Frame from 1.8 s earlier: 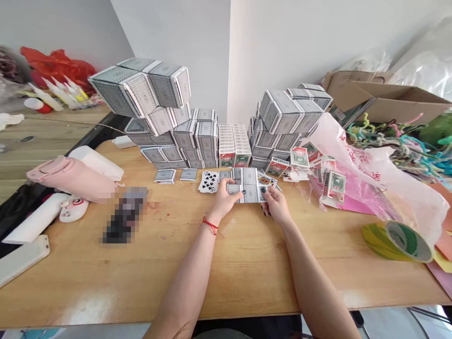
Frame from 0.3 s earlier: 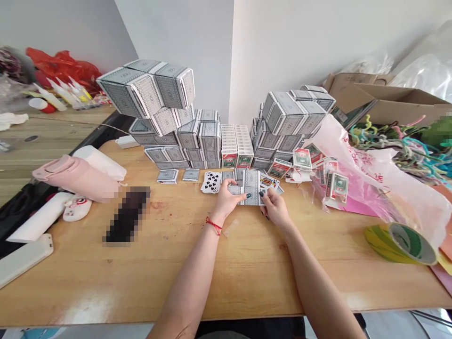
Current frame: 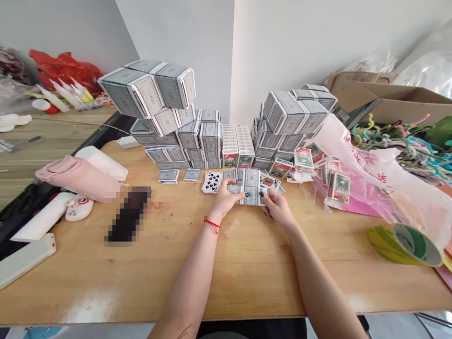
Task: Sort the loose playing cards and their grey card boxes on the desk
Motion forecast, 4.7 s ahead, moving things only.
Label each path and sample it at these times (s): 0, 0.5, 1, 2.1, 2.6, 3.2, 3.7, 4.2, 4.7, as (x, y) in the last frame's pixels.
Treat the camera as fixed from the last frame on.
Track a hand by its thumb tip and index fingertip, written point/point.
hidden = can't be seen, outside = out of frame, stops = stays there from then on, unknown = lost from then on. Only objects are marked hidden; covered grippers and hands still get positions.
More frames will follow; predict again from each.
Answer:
grey folded playing-card box piece: (248, 187) (248, 187) (249, 188) (252, 191) (251, 192) (248, 184) (259, 188) (255, 197) (250, 207)
left hand: (246, 194)/(236, 184) (245, 195)/(237, 186) (244, 195)/(237, 187) (242, 186)/(239, 189) (239, 186)/(237, 190) (230, 177)/(243, 179) (256, 201)/(245, 173) (252, 195)/(250, 182) (249, 198)/(251, 191)
right hand: (262, 194)/(267, 202) (262, 195)/(267, 202) (260, 196)/(266, 202) (257, 196)/(262, 205) (255, 197)/(254, 204) (267, 194)/(265, 195) (288, 186)/(271, 178) (266, 193)/(265, 185) (261, 198)/(259, 193)

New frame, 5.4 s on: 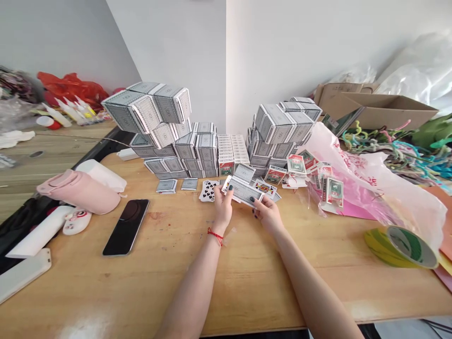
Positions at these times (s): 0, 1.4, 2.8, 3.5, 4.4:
grey folded playing-card box piece: (243, 187) (247, 197) (247, 195) (245, 193) (243, 191)
left hand: (230, 188)/(227, 188) (240, 198)/(237, 201) (237, 196)/(238, 199) (236, 191)/(236, 192) (232, 189)/(233, 187)
right hand: (253, 201)/(253, 200) (258, 200)/(262, 202) (257, 199)/(259, 198) (263, 195)/(258, 200) (273, 193)/(275, 193)

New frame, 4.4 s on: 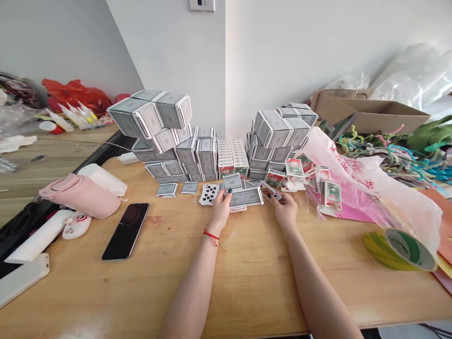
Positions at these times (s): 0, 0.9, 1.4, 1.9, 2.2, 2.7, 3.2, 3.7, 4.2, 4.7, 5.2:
grey folded playing-card box piece: (242, 194) (243, 204) (245, 207) (247, 209) (249, 211) (250, 213) (248, 213) (247, 214) stops
face playing card: (270, 193) (260, 196) (259, 199) (259, 200) (259, 200) (259, 201) (259, 201) (258, 202) (258, 203) stops
left hand: (232, 192)/(233, 190) (232, 196)/(233, 185) (233, 198)/(235, 187) (237, 200)/(238, 189) (239, 202)/(241, 190) (241, 202)/(242, 191) (237, 199)/(239, 193) (237, 201)/(235, 199) (241, 202)/(239, 201) (241, 202)/(237, 207) (240, 202)/(237, 207)
right hand: (272, 196)/(274, 196) (263, 199)/(266, 203) (262, 202)/(266, 204) (261, 202)/(261, 200) (260, 202)/(259, 201) (258, 203)/(256, 200) (258, 204)/(257, 201) (257, 205)/(256, 203) (257, 205)/(256, 205) (256, 205)/(257, 207) (253, 205)/(256, 210)

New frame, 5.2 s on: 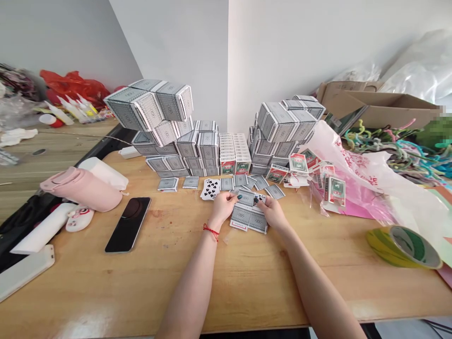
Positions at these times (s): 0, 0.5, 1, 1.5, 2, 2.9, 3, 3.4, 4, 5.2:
grey folded playing-card box piece: (249, 213) (246, 216) (247, 217) (247, 217) (249, 220) (249, 222) (250, 223) (250, 221) (229, 204) (252, 189)
face playing card: (258, 201) (255, 201) (254, 201) (254, 204) (250, 204) (254, 210) (255, 210) (258, 210) hidden hidden
left hand: (242, 197)/(238, 202) (242, 199)/(243, 194) (243, 196)/(242, 195) (244, 193)/(244, 194) (248, 196)/(245, 199) (255, 211)/(248, 202) (255, 210)/(249, 202) (253, 202)/(252, 198) (224, 187)/(226, 183) (218, 191)/(209, 182)
right hand: (255, 200)/(258, 206) (252, 203)/(253, 208) (251, 203)/(254, 211) (258, 202)/(255, 202) (250, 203)/(255, 207) (250, 203)/(257, 207) (251, 203)/(257, 207) (255, 197)/(257, 208) (252, 198)/(252, 198) (261, 196)/(260, 194)

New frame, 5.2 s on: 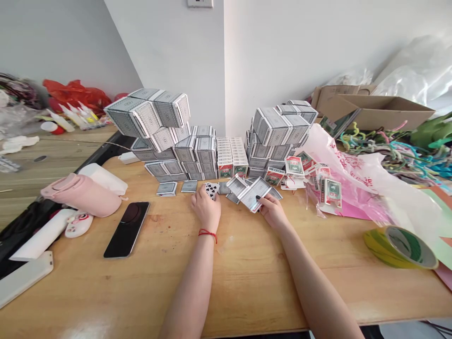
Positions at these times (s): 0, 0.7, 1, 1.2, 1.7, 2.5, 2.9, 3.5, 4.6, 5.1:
grey folded playing-card box piece: (249, 192) (250, 192) (250, 192) (253, 189) (250, 193) (249, 197) (240, 185) (235, 181) (241, 181) (244, 183)
black spades number card: (210, 191) (212, 188) (211, 187) (225, 189) (245, 206) (259, 206) (265, 198) (244, 212) (239, 213) (243, 215)
left hand: (216, 195)/(207, 186) (214, 195)/(210, 183) (214, 192)/(214, 187) (223, 194)/(219, 187) (242, 205)/(243, 210) (235, 199)/(235, 190) (227, 193)/(223, 187) (225, 190)/(230, 184) (233, 193)/(227, 185) (236, 195)/(230, 188)
right hand: (258, 198)/(257, 197) (258, 198)/(257, 196) (259, 197)/(257, 195) (261, 196)/(260, 193) (260, 197)/(257, 193) (262, 195)/(264, 199) (266, 192)/(266, 193) (245, 211)/(241, 210) (239, 210)/(239, 213) (243, 211)/(241, 214)

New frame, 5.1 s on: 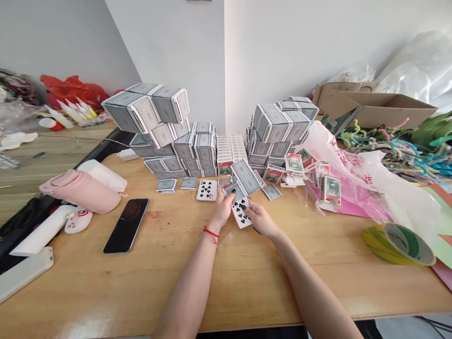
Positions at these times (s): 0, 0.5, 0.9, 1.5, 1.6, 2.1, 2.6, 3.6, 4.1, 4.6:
right hand: (242, 208)/(241, 210) (246, 209)/(246, 213) (245, 212)/(241, 211) (241, 209)/(244, 212) (241, 209)/(244, 212) (241, 208)/(244, 212) (242, 208)/(244, 212) (240, 210)/(238, 211) (240, 214)/(242, 218) (239, 214)/(241, 220)

